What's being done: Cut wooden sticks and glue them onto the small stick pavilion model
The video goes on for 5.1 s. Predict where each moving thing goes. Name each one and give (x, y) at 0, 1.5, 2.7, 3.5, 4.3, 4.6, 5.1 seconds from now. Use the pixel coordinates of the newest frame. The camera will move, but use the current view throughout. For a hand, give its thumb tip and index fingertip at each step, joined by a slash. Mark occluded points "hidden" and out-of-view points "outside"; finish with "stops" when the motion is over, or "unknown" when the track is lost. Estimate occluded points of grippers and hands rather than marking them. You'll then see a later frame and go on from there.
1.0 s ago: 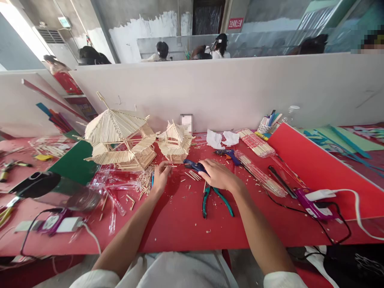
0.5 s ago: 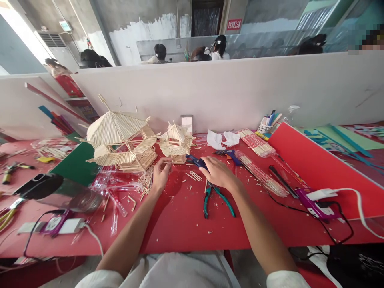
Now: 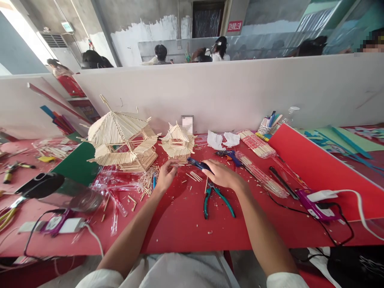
blue-handled cutting pliers: (201, 165) (194, 166) (192, 168) stops
thin wooden stick: (179, 165) (181, 166) (175, 163) (182, 169) stops
left hand: (178, 166)/(180, 163) (181, 167)/(182, 165) (184, 169)/(187, 171) (185, 170)/(185, 176) (187, 170)/(186, 177) (187, 170)/(187, 177) (187, 171)/(189, 178)
right hand: (203, 169)/(200, 164) (197, 170)/(195, 167) (194, 172)/(194, 170) (194, 172)/(197, 171) stops

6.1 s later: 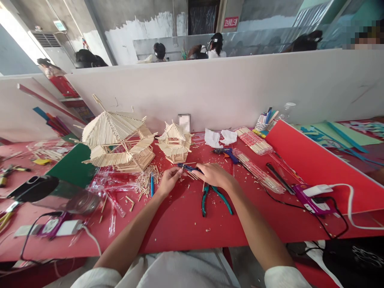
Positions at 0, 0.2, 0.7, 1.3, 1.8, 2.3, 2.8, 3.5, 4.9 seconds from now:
blue-handled cutting pliers: (192, 168) (193, 168) (193, 168) (192, 168) (192, 168) (189, 171) (188, 170) (189, 168) (206, 162)
left hand: (183, 170)/(184, 174) (182, 170)/(184, 172) (184, 171)/(184, 171) (186, 173)/(184, 172) (183, 172)/(180, 167) (177, 172)/(182, 167) (175, 171)/(181, 166) (173, 171)/(179, 166) (149, 172)/(153, 173)

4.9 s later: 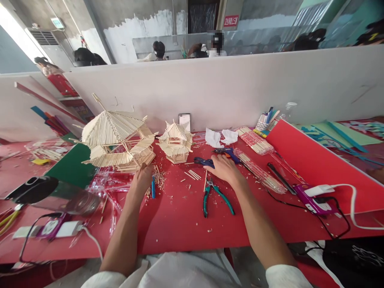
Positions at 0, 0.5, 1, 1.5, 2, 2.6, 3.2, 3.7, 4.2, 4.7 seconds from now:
blue-handled cutting pliers: (208, 162) (212, 166) (214, 167) (214, 167) (214, 167) (214, 167) (214, 167) (214, 167) (212, 167) (213, 164)
thin wooden stick: hidden (159, 167) (180, 165) (184, 163) (175, 161) (177, 161) (183, 164) stops
left hand: (150, 172)/(153, 173) (162, 168)/(164, 165) (179, 167)/(175, 164) (177, 164)/(173, 161) (173, 165)/(171, 159) (174, 165)/(173, 159) (176, 165)/(174, 162) (176, 164)/(177, 164) (176, 166)/(176, 166) (182, 168)/(181, 170)
right hand: (205, 166)/(212, 160) (211, 169)/(218, 164) (197, 171)/(194, 164) (185, 176)/(179, 160) (185, 169)/(178, 154) (187, 168)/(179, 155) (187, 173)/(176, 159) (188, 175)/(177, 162) (204, 171)/(210, 158) (214, 167)/(216, 165)

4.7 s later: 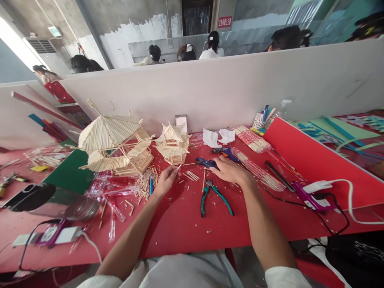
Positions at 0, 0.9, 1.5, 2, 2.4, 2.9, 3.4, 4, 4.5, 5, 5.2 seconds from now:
blue-handled cutting pliers: (209, 164) (192, 170) (191, 169) (177, 171) (160, 173) (161, 177) (164, 177) (170, 173) (211, 163) (210, 166) (210, 166)
thin wooden stick: (183, 165) (180, 169) (179, 169) (166, 172) (153, 173) (154, 176) (155, 174) (155, 173) (175, 167) (178, 163) (174, 162)
left hand: (179, 170)/(178, 172) (182, 171)/(182, 174) (181, 171)/(181, 173) (167, 176)/(166, 172) (152, 177)/(153, 178) (152, 179)/(153, 182) (154, 180)/(154, 182) (154, 179)/(155, 180) (174, 168)/(174, 169) (177, 164)/(177, 163) (176, 163)/(177, 162)
right hand: (211, 168)/(213, 165) (197, 172)/(196, 173) (195, 172)/(194, 173) (180, 174)/(185, 174) (162, 173)/(172, 179) (162, 173)/(172, 180) (165, 172)/(175, 179) (172, 171)/(185, 176) (210, 166)/(215, 157) (188, 172)/(184, 160) (181, 173)/(177, 160)

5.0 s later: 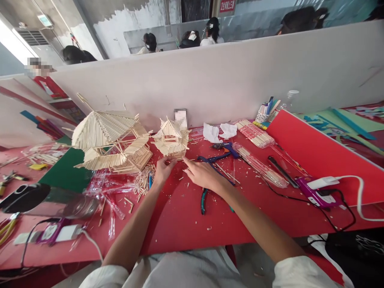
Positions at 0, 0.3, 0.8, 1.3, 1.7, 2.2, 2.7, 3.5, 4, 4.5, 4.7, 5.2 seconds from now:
blue-handled cutting pliers: (212, 162) (212, 162) (212, 162) (212, 162) (212, 162) (212, 162) (212, 162) (212, 162) (212, 162) (210, 162) (209, 157) (198, 166)
left hand: (177, 160)/(177, 160) (175, 159)/(176, 159) (171, 162)/(169, 158) (176, 155)/(173, 153) (176, 154)/(174, 149) (175, 154)/(175, 150) (176, 153)/(175, 152) (177, 163)/(178, 163) (178, 166)/(176, 167) (178, 166)/(177, 166) (178, 165)/(176, 165) (181, 165)/(180, 166)
right hand: (187, 169)/(183, 156) (181, 170)/(177, 156) (182, 166)/(175, 153) (182, 167)/(176, 151) (181, 166)/(176, 151) (181, 165)/(175, 151) (182, 165)/(176, 149) (187, 177)/(176, 161) (200, 165)/(199, 151) (214, 169)/(216, 158) (213, 162)/(213, 156) (203, 169)/(202, 171)

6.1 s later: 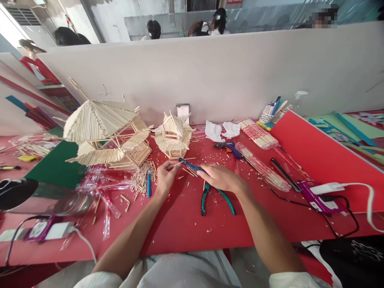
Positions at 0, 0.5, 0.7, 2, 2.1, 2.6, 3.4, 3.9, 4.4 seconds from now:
blue-handled cutting pliers: (194, 168) (194, 167) (191, 167) (183, 169) (182, 169) (181, 168) (177, 169) stops
thin wooden stick: (179, 163) (178, 163) (177, 163) (167, 172) (167, 171) (163, 171) (161, 170) stops
left hand: (181, 164)/(179, 164) (181, 163)/(179, 164) (180, 164)/(177, 164) (170, 169)/(168, 169) (170, 169)/(169, 167) (170, 170)/(166, 169) (165, 176)/(166, 168) (168, 169)/(163, 165) (168, 168)/(161, 166)
right hand: (198, 171)/(201, 177) (197, 171)/(201, 174) (195, 172)/(202, 174) (187, 171)/(190, 178) (186, 172)/(189, 177) (185, 167)/(188, 175) (181, 171)/(185, 174) (181, 171)/(183, 174) (178, 172)/(181, 174)

